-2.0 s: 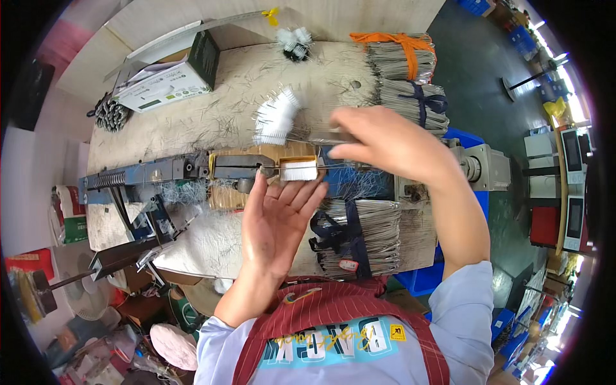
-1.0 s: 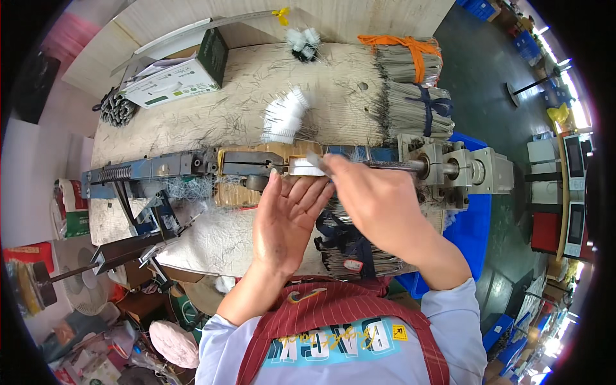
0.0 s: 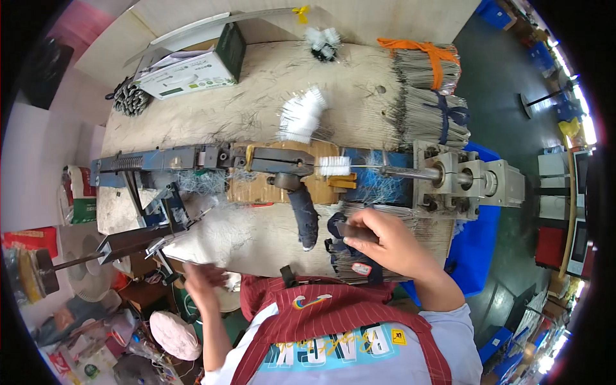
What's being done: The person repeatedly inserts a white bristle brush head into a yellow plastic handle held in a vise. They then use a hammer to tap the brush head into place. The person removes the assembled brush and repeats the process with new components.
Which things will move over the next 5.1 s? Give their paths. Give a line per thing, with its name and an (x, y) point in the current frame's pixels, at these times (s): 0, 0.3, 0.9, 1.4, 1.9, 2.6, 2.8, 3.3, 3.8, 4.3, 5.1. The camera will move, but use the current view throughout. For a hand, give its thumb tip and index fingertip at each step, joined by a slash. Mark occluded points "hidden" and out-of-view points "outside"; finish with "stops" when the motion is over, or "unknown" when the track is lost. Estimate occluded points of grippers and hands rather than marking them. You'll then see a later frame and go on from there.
flat metal blade: (352, 231) (321, 224) (340, 191) (324, 153) (314, 132) (385, 211) (404, 235) (400, 238) (433, 236) (418, 178) (300, 168)
cloth-wrapped clamp lever: (304, 214) (306, 212) (292, 211) (245, 203) (249, 207) (281, 207) stops
bristle dispenser crank handle: (167, 268) (151, 275) (168, 267) stops
white bristle brush head: (334, 167) (334, 167) (329, 167) (318, 103) (301, 103) hidden hidden hidden hidden hidden hidden
thin folded metal wire: hidden hidden hidden hidden hidden hidden hidden hidden (403, 244) (375, 176) hidden
left hand: (191, 261)/(212, 265) (156, 280)/(157, 280) (313, 251)/(321, 234) (220, 215)/(227, 209) (231, 215)/(237, 211) (247, 226)/(253, 221) (256, 227)/(262, 224) (323, 265)/(324, 255) (313, 258)/(316, 252) (343, 190)/(350, 174) (227, 196)/(229, 193)
right hand: (351, 241)/(353, 221) (306, 235)/(315, 210) (354, 187)/(352, 176) (332, 120)/(346, 112) (297, 122)/(317, 132) (414, 245)/(425, 239) (400, 248)/(413, 240) (395, 245)/(410, 236) (428, 242)/(434, 232) (427, 189)/(430, 175) (316, 172)/(323, 167)

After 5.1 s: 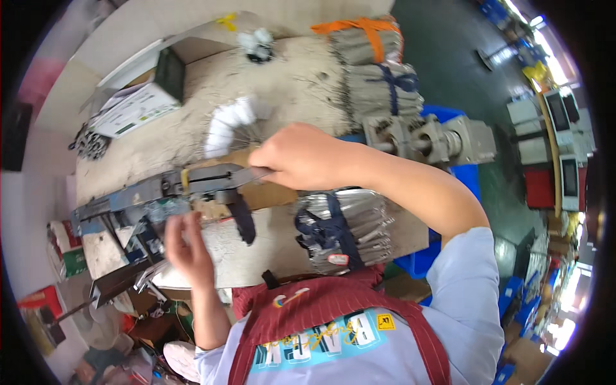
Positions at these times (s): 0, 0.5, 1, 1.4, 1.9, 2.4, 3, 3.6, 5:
flat metal blade: (250, 176) (244, 183) (250, 213) (254, 234) (306, 168) (355, 196) (311, 203) (281, 152) (274, 163)
yellow slotted bristle holder: (297, 176) (297, 176) (297, 176) (297, 176) (303, 178) (338, 208) (314, 187) (289, 166) (263, 166)
cloth-wrapped clamp lever: (242, 218) (244, 216) (267, 224) (244, 213) (239, 224) stops
white bristle brush head: hidden hidden hidden hidden (179, 243) (207, 247) (282, 164) (273, 170) (262, 174)
left hand: (192, 218)/(194, 215) (256, 214)/(249, 205) (286, 237)/(281, 243) (276, 232)/(267, 224) (183, 244)/(193, 244) (210, 248)/(224, 256) (281, 171)/(294, 176) (274, 174)/(294, 183) (230, 181)/(274, 166)
right hand: (266, 177)/(272, 169) (262, 177)/(265, 175) (254, 175)/(259, 168) (269, 228)/(272, 216) (317, 172)/(311, 160) (348, 202)/(343, 195) (326, 188)/(320, 177) (290, 163)/(296, 151) (306, 195)/(289, 164)

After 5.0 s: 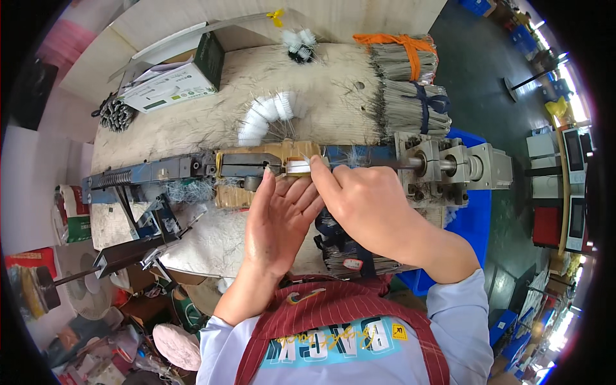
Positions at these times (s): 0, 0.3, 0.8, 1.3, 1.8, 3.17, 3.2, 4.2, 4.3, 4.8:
flat metal blade: (310, 160) (319, 156) (338, 230) (334, 208) (329, 183) (432, 222) (435, 221) (290, 171) (283, 162) (277, 160)
yellow slotted bristle holder: (298, 161) (311, 174) (323, 178) stops
cloth-wrapped clamp lever: (271, 213) (271, 213) (271, 213) (286, 216) (260, 204) (262, 208) (262, 208) (262, 208) (262, 208) (231, 203)
white bristle brush head: (299, 167) (308, 164) (316, 163) (316, 163) (319, 166) hidden hidden hidden hidden hidden
left hand: (265, 170)/(308, 163) (306, 182)/(318, 167) (195, 264)/(216, 267) (179, 282)/(182, 283) (286, 258)/(281, 247) (283, 233)/(289, 228) (291, 233)/(297, 228) (217, 193)/(220, 189) (245, 201)/(241, 196) (246, 214)/(227, 193)
right hand: (336, 196)/(325, 163) (347, 185)/(333, 155) (337, 241)/(337, 224) (291, 232)/(305, 213) (353, 174)/(349, 162) (426, 227)/(427, 219) (432, 225)/(432, 217) (303, 174)/(308, 167) (293, 173)/(305, 167) (290, 170)/(297, 165)

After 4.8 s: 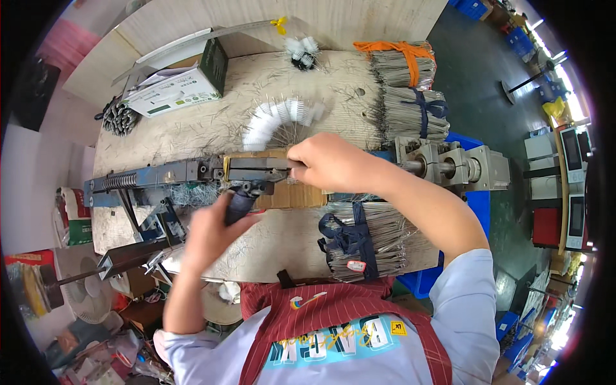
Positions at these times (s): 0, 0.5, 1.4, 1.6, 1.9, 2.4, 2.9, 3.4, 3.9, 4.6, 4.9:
flat metal blade: (284, 165) (293, 235) (345, 197) (360, 188) (388, 173) (349, 143) (325, 154) (325, 153) (355, 135) (310, 187) (322, 158)
yellow slotted bristle holder: (328, 182) (328, 182) (334, 205) (359, 211) (367, 172) (343, 152) (333, 171) (333, 172) (311, 164) stops
cloth-wrapped clamp lever: (239, 206) (286, 209) (283, 217) stops
white bristle brush head: hidden hidden (196, 230) (255, 233) (339, 167) (322, 169) (317, 170) (319, 171) (314, 173) stops
left hand: (252, 217)/(233, 197) (315, 236)/(302, 225) (198, 234)/(209, 238) (254, 238)/(266, 250) (338, 171)/(346, 185) (316, 176)/(331, 184) (315, 176)/(332, 186) (312, 175)/(328, 179) (277, 173)/(313, 166) (275, 179)/(311, 168) (281, 177)/(315, 166)
right hand: (296, 174)/(304, 169) (312, 225)/(314, 213) (342, 204)/(339, 188) (367, 210)/(363, 201) (378, 176)/(380, 161) (355, 155)/(355, 145) (332, 167)/(338, 159) (329, 169)/(332, 162) (369, 152)/(356, 139) (329, 196)/(336, 183) (348, 164)/(353, 154)

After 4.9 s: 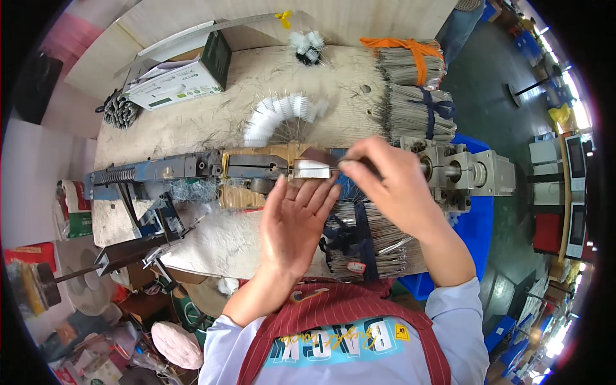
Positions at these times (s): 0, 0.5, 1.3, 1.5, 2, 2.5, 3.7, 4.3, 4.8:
flat metal blade: (322, 157) (315, 167) (339, 216) (340, 235) (341, 207) (341, 176) (448, 229) (372, 132) (288, 165)
yellow slotted bristle holder: (310, 161) (305, 161) (331, 184) stops
cloth-wrapped clamp lever: (281, 218) (281, 218) (281, 218) (281, 218) (300, 217) (229, 211) (274, 218) stops
white bristle brush head: (312, 169) (306, 171) (321, 168) (321, 168) (321, 168) (324, 164) hidden hidden hidden
thin folded metal wire: hidden hidden hidden hidden hidden hidden (415, 234) (363, 165) (348, 167)
left hand: (280, 176)/(315, 165) (279, 177)/(315, 170) (277, 246)/(293, 247) (167, 285)/(184, 288) (186, 288)/(184, 289) (210, 230)/(208, 221) (340, 242)/(346, 218) (317, 175)/(313, 172) (256, 205)/(248, 200)
right hand: (350, 164)/(354, 154) (341, 203)/(333, 171) (354, 237)/(349, 216) (337, 246)/(338, 231) (310, 240)/(326, 223) (365, 173)/(366, 170) (440, 228)/(444, 215) (384, 146)/(383, 133) (296, 177)/(309, 173)

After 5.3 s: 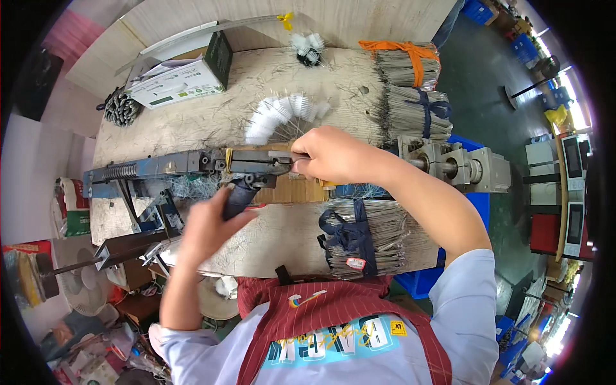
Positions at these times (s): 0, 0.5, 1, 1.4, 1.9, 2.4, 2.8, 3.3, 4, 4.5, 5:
flat metal blade: (285, 155) (295, 212) (331, 170) (345, 190) (403, 175) (343, 193) (323, 152) (336, 143) (335, 142) (315, 160) (341, 163)
yellow slotted bristle holder: (327, 184) (331, 189) (334, 194) (337, 198) (377, 183) (351, 173) (332, 167) (315, 157) (315, 156) (307, 157) (329, 178)
cloth-wrapped clamp lever: (239, 199) (286, 201) (282, 212) stops
white bristle brush head: hidden hidden hidden (197, 221) (359, 200) (321, 164) (316, 166) (314, 169) (315, 166) (307, 166) (317, 164)
thin folded metal wire: (335, 162) (320, 165) (320, 165) (320, 165) (320, 165) (320, 165) (320, 165) (320, 165) (320, 165) (320, 165) hidden
left hand: (250, 213)/(231, 199) (322, 233)/(310, 235) (222, 239)/(227, 240) (197, 224)/(206, 225) (352, 206)/(356, 223) (318, 171)/(331, 178) (314, 169)/(332, 182) (279, 163)/(319, 162) (280, 170)/(318, 162) (278, 171)/(313, 165) (336, 198)/(331, 183)
right hand: (298, 168)/(303, 166) (311, 211)/(315, 197) (345, 180)/(343, 171) (348, 197)/(348, 187) (384, 182)/(380, 174) (358, 187)/(358, 177) (330, 161)/(338, 154) (346, 143)/(349, 128) (358, 155)/(361, 144) (342, 198)/(334, 167) (362, 183)/(357, 162)

